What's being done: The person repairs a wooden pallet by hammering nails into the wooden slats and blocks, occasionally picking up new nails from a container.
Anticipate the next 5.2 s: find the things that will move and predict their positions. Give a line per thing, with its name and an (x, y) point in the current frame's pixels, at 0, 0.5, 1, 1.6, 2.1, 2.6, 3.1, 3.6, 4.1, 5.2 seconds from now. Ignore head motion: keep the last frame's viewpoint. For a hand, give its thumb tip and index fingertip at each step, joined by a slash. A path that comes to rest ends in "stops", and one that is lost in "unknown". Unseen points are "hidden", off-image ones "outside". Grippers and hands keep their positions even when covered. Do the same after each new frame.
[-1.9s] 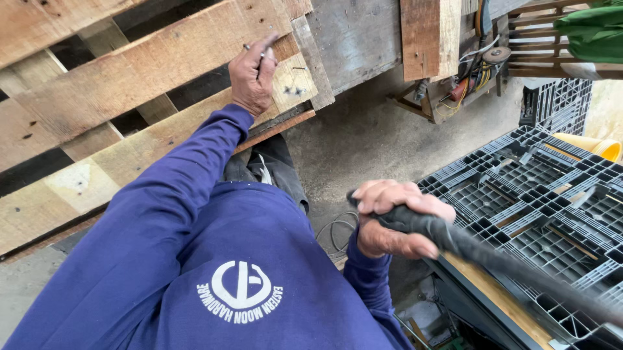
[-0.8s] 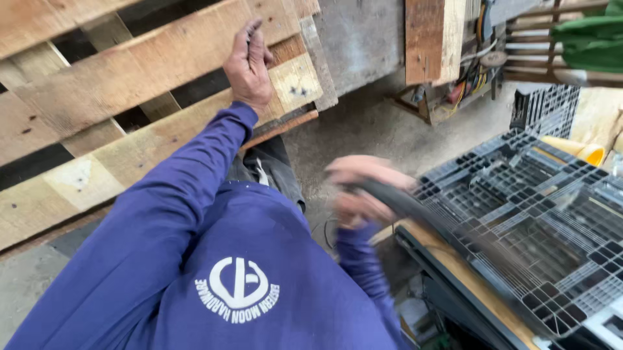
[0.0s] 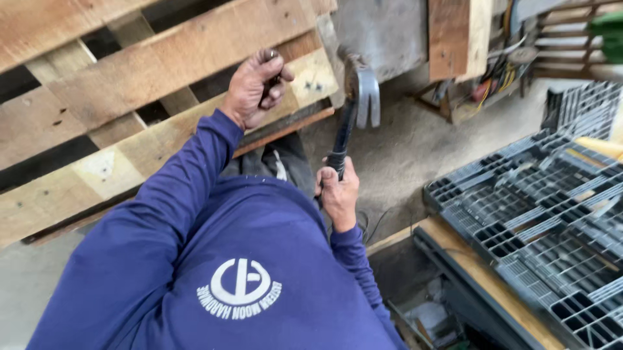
claw hammer with black handle: (346, 126) (336, 139) (338, 148) (341, 127) (356, 134) (348, 126) (329, 54) outside outside outside
small bunch of nails: (270, 80) (273, 71) (297, 85) (246, 46) (254, 57) (248, 47) (227, 52) outside outside outside
left hand: (276, 61)/(276, 63) (296, 76)/(294, 77) (308, 86)/(307, 78) (253, 54)/(255, 47) (252, 55)/(258, 50) (252, 52)/(254, 46) (208, 9)/(220, 5) outside outside outside
right hand: (324, 165)/(324, 166) (318, 171)/(318, 175) (320, 181)/(318, 179) (332, 164)/(329, 172) (345, 177)/(343, 182) (338, 171)/(338, 181) (327, 109)/(325, 115) outside outside outside

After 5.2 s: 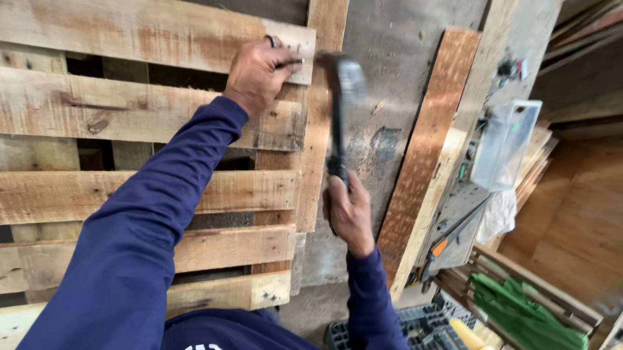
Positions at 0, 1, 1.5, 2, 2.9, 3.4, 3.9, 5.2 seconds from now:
claw hammer with black handle: (339, 131) (396, 95) (333, 96) (338, 114) (400, 142) (473, 127) (366, 104) (27, 311)
small bunch of nails: (288, 63) (234, 1) outside (261, 36) outside hidden hidden outside
left hand: (301, 58)/(302, 54) outside (256, 4)/outside (277, 36)/(277, 31) outside outside outside outside
right hand: (337, 176)/(331, 181) (395, 170)/(380, 169) (323, 173)/(319, 176) (319, 177)/(320, 175) (358, 178)/(348, 174) (393, 171)/(380, 144) (328, 172)/(324, 172) outside/(62, 346)

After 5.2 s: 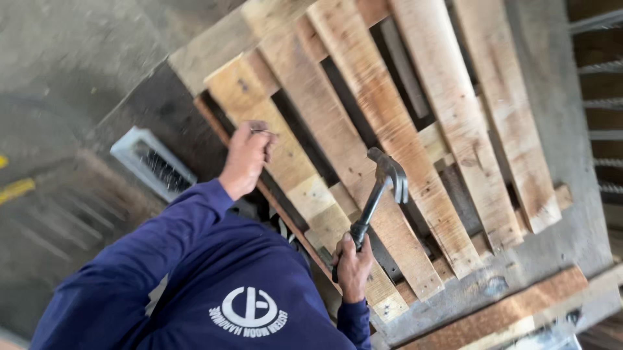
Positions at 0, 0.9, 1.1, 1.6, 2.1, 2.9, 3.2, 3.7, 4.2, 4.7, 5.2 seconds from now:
claw hammer with black handle: (372, 204) (440, 76) (444, 51) (454, 39) (451, 39) outside outside outside outside (388, 156) (358, 203)
small bunch of nails: (261, 131) outside outside outside outside hidden hidden hidden hidden hidden hidden
left hand: (267, 133)/(270, 127) outside outside outside outside outside outside outside outside (352, 144)/(355, 132) (338, 260)/(338, 241)
right hand: (349, 232)/(349, 233) (418, 89)/(412, 95) (429, 62)/(423, 75) (445, 43)/(433, 60) (452, 41)/(439, 61) outside (512, 26)/(507, 19) outside/(532, 17) (463, 25)/(449, 43) (376, 195)/(391, 189) (338, 265)/(347, 252)

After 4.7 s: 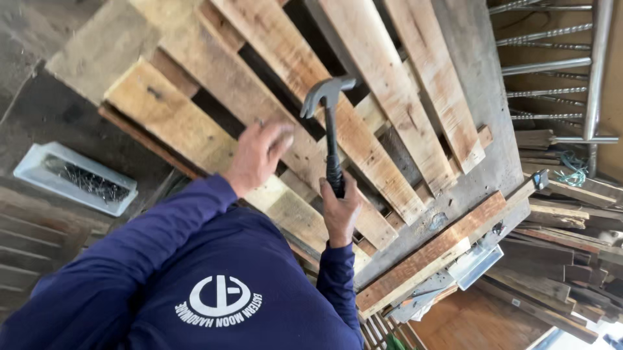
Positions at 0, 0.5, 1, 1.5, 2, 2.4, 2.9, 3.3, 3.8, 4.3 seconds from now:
claw hammer with black handle: (331, 136) (310, 187) (295, 171) stops
handful of dark nails: hidden hidden hidden hidden (82, 187) (70, 189) (74, 184) (63, 193) (72, 188) (72, 190)
left hand: (292, 139)/(292, 126) (302, 243)/(298, 226) (143, 236)/(125, 231) (100, 197)/(86, 195) (95, 202)/(82, 197) (69, 206)/(62, 200) (41, 181)/(71, 171) (42, 185)/(60, 177) (44, 187)/(56, 181) (50, 191)/(58, 182)
right hand: (324, 180)/(338, 172) (302, 248)/(308, 235) (137, 243)/(129, 238) (85, 187)/(58, 170) (85, 188)/(70, 183) (70, 188)/(61, 185) (70, 194)/(59, 189) (62, 197)/(30, 200) (73, 182)/(72, 177) (85, 200)/(89, 196)

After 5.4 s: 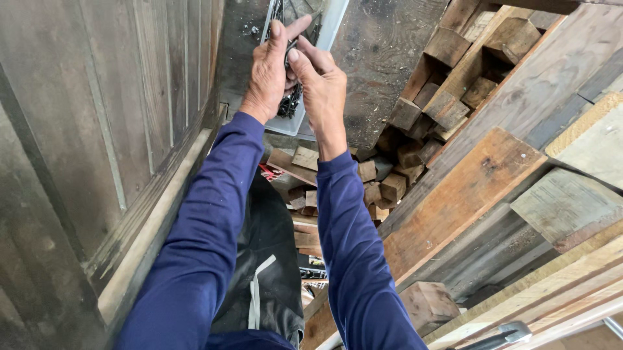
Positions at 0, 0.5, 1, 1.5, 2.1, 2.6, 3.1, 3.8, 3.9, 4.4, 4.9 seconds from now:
claw hammer with black handle: (494, 339) (494, 339) (494, 339) (494, 339) (494, 339) (494, 339) (494, 339) (494, 339) (494, 339) (494, 339) (479, 347)
handful of dark nails: (290, 56) (295, 57) (284, 77) (290, 75) (291, 76) (350, 147) outside outside outside outside outside
left hand: (275, 26)/(308, 22) (289, 30)/(312, 25) (288, 40)/(304, 39) (283, 35)/(303, 49) (287, 36)/(305, 38) (344, 102)/(363, 134) outside outside outside outside outside
right hand: (295, 53)/(301, 35) (320, 46)/(312, 41) (341, 48)/(333, 42) (293, 69)/(298, 54) (330, 61)/(327, 64) (369, 182)/(377, 169) outside outside outside outside outside

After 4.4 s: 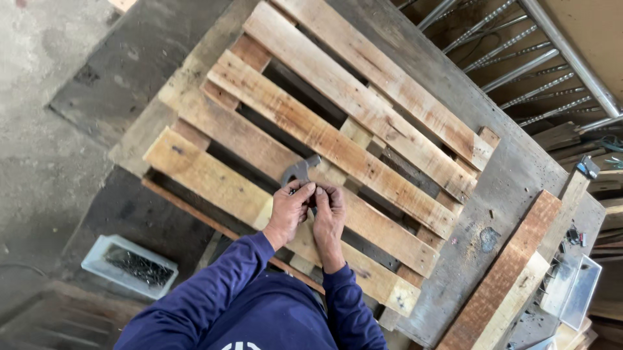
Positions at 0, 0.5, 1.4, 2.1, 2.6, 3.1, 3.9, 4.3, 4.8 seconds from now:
claw hammer with black handle: (304, 177) (308, 198) (312, 83) (296, 49) (292, 89) (301, 69) (301, 87) (317, 56) (323, 20)
handful of dark nails: (307, 199) (240, 93) (250, 11) (253, 6) (239, 7) (240, 6) (241, 5) (238, 9) (237, 9)
left hand: (310, 187)/(312, 190) (252, 87)/(254, 89) (256, 5)/(256, 10) (259, 4)/(259, 1) (255, 7)/(252, 12) unknown
right hand: (321, 190)/(316, 188) (307, 213)/(325, 203) (289, 86)/(295, 99) (283, 51)/(291, 66) (283, 89)/(286, 102) (303, 62)/(298, 79) (283, 88)/(288, 101) (284, 52)/(289, 64) (291, 31)/(294, 44)

